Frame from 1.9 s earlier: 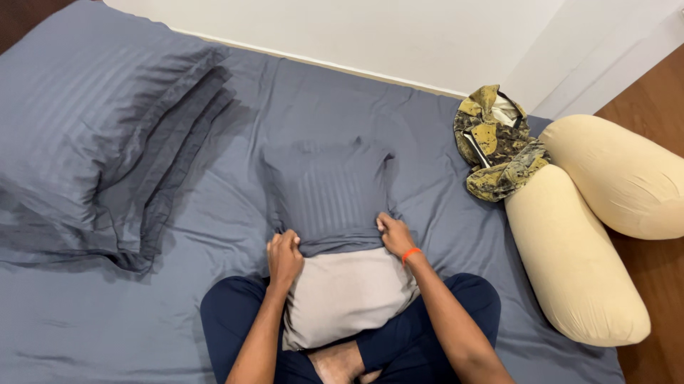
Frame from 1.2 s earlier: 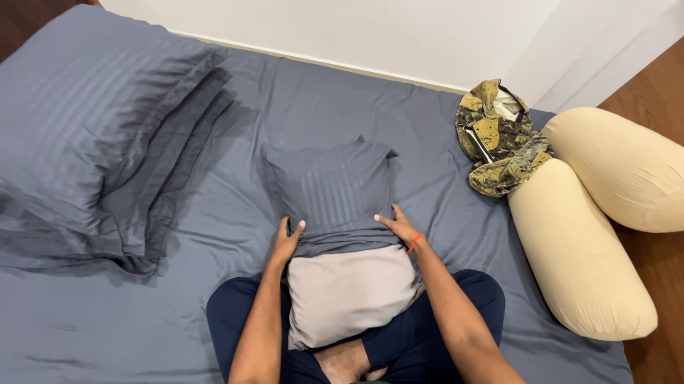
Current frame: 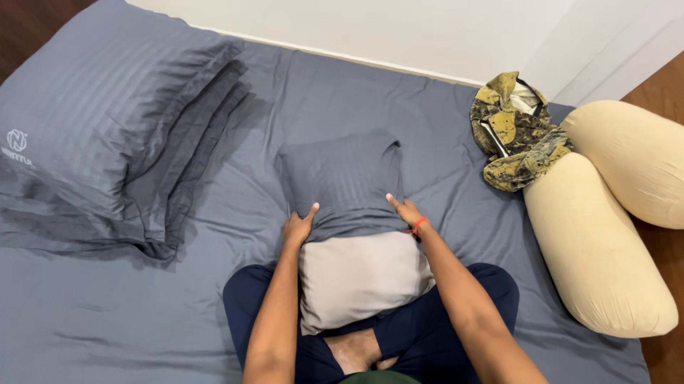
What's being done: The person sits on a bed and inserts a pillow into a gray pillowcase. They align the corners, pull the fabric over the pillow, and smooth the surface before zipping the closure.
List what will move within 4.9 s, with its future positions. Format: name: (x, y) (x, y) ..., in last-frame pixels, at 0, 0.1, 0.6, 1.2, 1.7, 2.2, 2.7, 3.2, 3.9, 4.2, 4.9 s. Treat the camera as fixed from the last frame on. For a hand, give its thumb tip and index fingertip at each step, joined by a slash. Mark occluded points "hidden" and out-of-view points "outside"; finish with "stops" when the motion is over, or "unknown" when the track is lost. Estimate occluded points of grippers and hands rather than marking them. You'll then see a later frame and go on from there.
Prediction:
gray striped pillowcase: (344, 187) (344, 189) (351, 186) (350, 188) (352, 201) (354, 200) (356, 189) (356, 201) stops
small off-white pillow: (361, 277) (361, 281) (361, 277) (362, 281) (365, 282) (365, 282) (368, 281) (369, 279) (367, 288) stops
left hand: (319, 204)/(296, 208) (318, 207)/(297, 204) (316, 207)/(302, 203) (312, 199)/(289, 202) (318, 198)/(304, 211) (317, 194)/(298, 199) (297, 176)/(304, 182) (305, 186)/(295, 199) (312, 196)/(309, 215) (309, 202)/(300, 219) (314, 213)/(312, 212)
right hand: (386, 194)/(397, 203) (388, 194)/(397, 204) (400, 197)/(406, 204) (406, 173)/(407, 178) (401, 157)/(402, 162) (406, 152)/(412, 161) (406, 148)/(413, 149) (403, 166)/(410, 168) (403, 165)/(402, 166) (391, 183)/(392, 186) (397, 195)/(396, 183)

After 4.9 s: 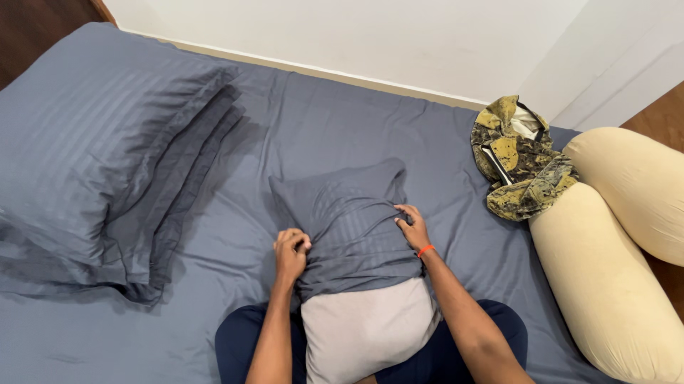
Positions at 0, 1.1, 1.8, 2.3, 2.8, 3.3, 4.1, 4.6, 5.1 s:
gray striped pillowcase: (351, 230) (346, 225) (346, 229) (348, 231) (363, 205) (321, 194) (342, 201) (347, 195) (346, 197)
small off-white pillow: (368, 327) (368, 332) (365, 330) (363, 331) (383, 300) (369, 268) (361, 295) (368, 292) (364, 300)
left hand: (309, 243)/(307, 242) (327, 237)/(327, 237) (322, 240)/(319, 239) (314, 245)/(293, 239) (324, 231)/(318, 227) (325, 264)/(321, 259) (322, 275)/(296, 259) (349, 228)/(348, 207) (343, 232)/(342, 234)
right hand: (396, 220)/(395, 207) (388, 215)/(387, 215) (402, 219)/(402, 219) (406, 233)/(406, 235) (404, 209)/(401, 196) (344, 230)/(333, 192) (398, 251)/(411, 233) (387, 215)/(386, 212) (382, 238)/(382, 226)

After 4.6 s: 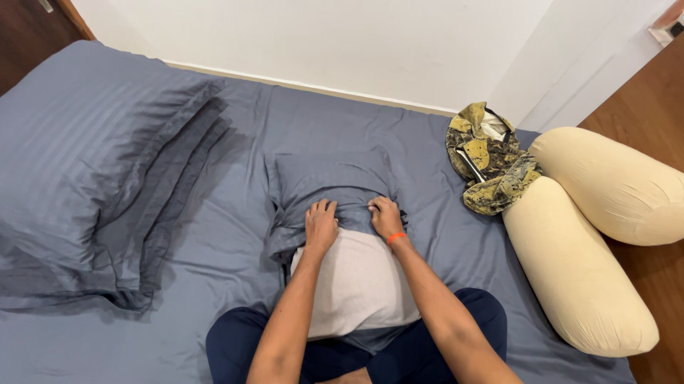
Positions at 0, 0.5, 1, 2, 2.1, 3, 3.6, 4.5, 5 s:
gray striped pillowcase: (333, 190) (332, 190) (329, 195) (330, 195) (329, 195) (331, 192) (332, 196) (328, 200) (338, 206)
small off-white pillow: (357, 279) (354, 286) (353, 290) (353, 287) (351, 286) (344, 283) (351, 287) (349, 289) (348, 301)
left hand: (337, 220)/(334, 200) (331, 224)/(330, 227) (340, 235)/(325, 239) (335, 227)/(334, 221) (333, 230)/(336, 221) (298, 233)/(301, 217) (307, 238)/(303, 231) (307, 247)/(301, 238) (282, 155)/(278, 164)
right hand: (371, 207)/(370, 204) (368, 227)/(367, 215) (365, 224)/(363, 212) (362, 243)/(362, 209) (368, 230)/(364, 208) (374, 219)/(367, 204) (374, 224)/(373, 219) (367, 233)/(371, 222) (362, 254)/(370, 239)

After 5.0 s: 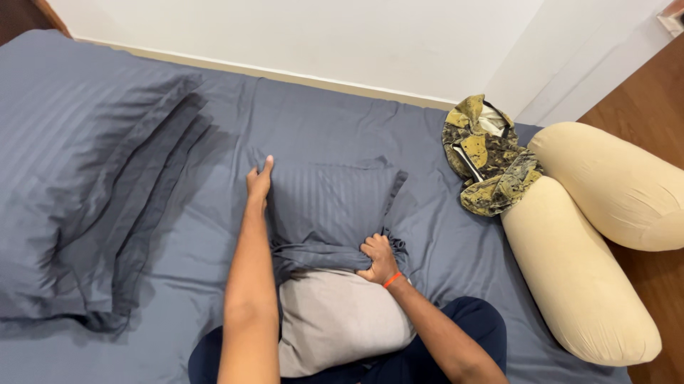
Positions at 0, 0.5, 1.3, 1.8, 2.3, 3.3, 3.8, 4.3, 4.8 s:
gray striped pillowcase: (329, 215) (334, 212) (330, 215) (328, 214) (325, 219) (318, 197) (317, 193) (318, 204) (323, 211)
small off-white pillow: (340, 318) (346, 311) (352, 312) (340, 317) (342, 314) (342, 272) (344, 273) (346, 289) (352, 294)
left hand: (270, 159)/(266, 168) (285, 156)/(265, 149) (366, 210)/(352, 176) (297, 271)/(296, 248) (279, 273)/(277, 263) (288, 267)/(269, 244) (284, 267)/(283, 263) (319, 251)/(320, 234) (344, 275)/(338, 264)
right hand: (355, 269)/(364, 252) (353, 264)/(366, 252) (353, 263)/(366, 253) (360, 260)/(358, 241) (381, 255)/(376, 242) (388, 248)/(402, 227) (408, 233)/(403, 237) (382, 267)/(384, 245) (390, 256)/(384, 250)

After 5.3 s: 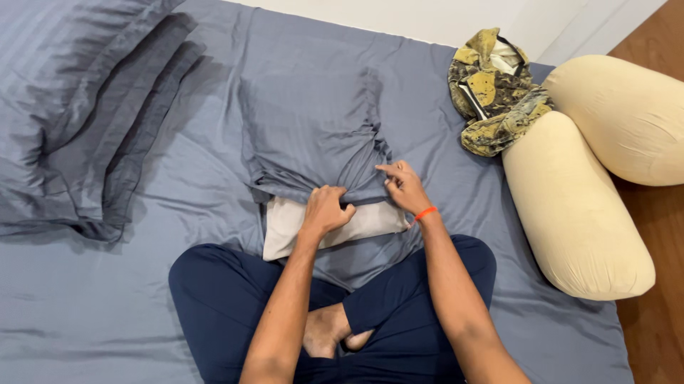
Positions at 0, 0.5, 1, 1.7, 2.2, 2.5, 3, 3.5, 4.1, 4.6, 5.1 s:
gray striped pillowcase: (315, 135) (317, 140) (317, 144) (311, 148) (308, 148) (307, 148) (304, 146) (305, 153) (309, 150) (314, 148) (321, 140)
small off-white pillow: (340, 224) (337, 227) (340, 230) (330, 233) (327, 235) (325, 235) (330, 238) (334, 236) (331, 233) (336, 235) (331, 223)
left hand: (351, 205)/(345, 193) (366, 210)/(349, 191) (335, 216)/(322, 203) (282, 216)/(283, 209) (278, 209)/(277, 203) (276, 209)/(274, 202) (280, 212)/(279, 212) (285, 210)/(278, 216) (365, 195)/(358, 179) (311, 201)/(291, 186) (289, 197)/(273, 180)
right hand: (388, 181)/(378, 169) (385, 185)/(382, 183) (368, 193)/(366, 179) (367, 188)/(366, 187) (299, 217)/(299, 202) (304, 205)/(300, 201) (301, 219)/(298, 215) (375, 180)/(372, 177) (378, 171)/(377, 170) (373, 178)/(386, 168) (365, 166)/(367, 161)

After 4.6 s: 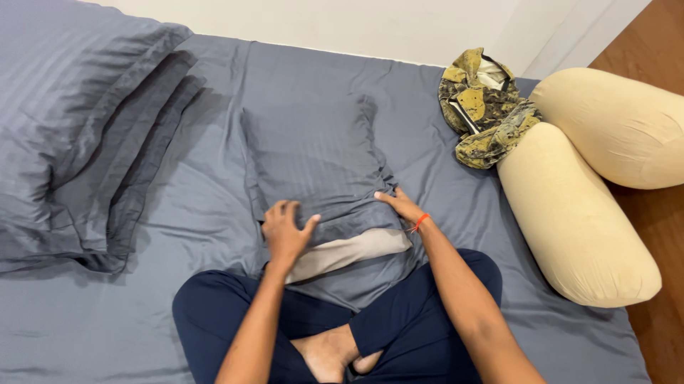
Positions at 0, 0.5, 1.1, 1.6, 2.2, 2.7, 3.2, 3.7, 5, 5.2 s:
gray striped pillowcase: (318, 169) (325, 160) (298, 85) (286, 131) (298, 124) (302, 130) (300, 126) (306, 138) (304, 153) (306, 151)
small off-white pillow: (345, 252) (340, 241) (359, 172) (329, 200) (332, 197) (325, 210) (326, 211) (330, 223) (331, 237) (330, 235)
left hand: (319, 220)/(298, 206) (297, 217)/(279, 202) (282, 205)/(297, 197) (294, 220)/(279, 211) (289, 222)/(276, 215) (262, 223)/(253, 211) (333, 193)/(319, 164) (319, 193)/(319, 190) (274, 234)/(275, 228) (285, 236)/(277, 229)
right hand: (378, 193)/(389, 183) (369, 182)/(370, 177) (302, 163)/(295, 121) (377, 194)/(387, 170) (382, 186)/(387, 176) (378, 200)/(380, 191) (372, 191)/(371, 178) (374, 198)/(370, 186) (374, 210)/(372, 193) (373, 201)/(364, 185)

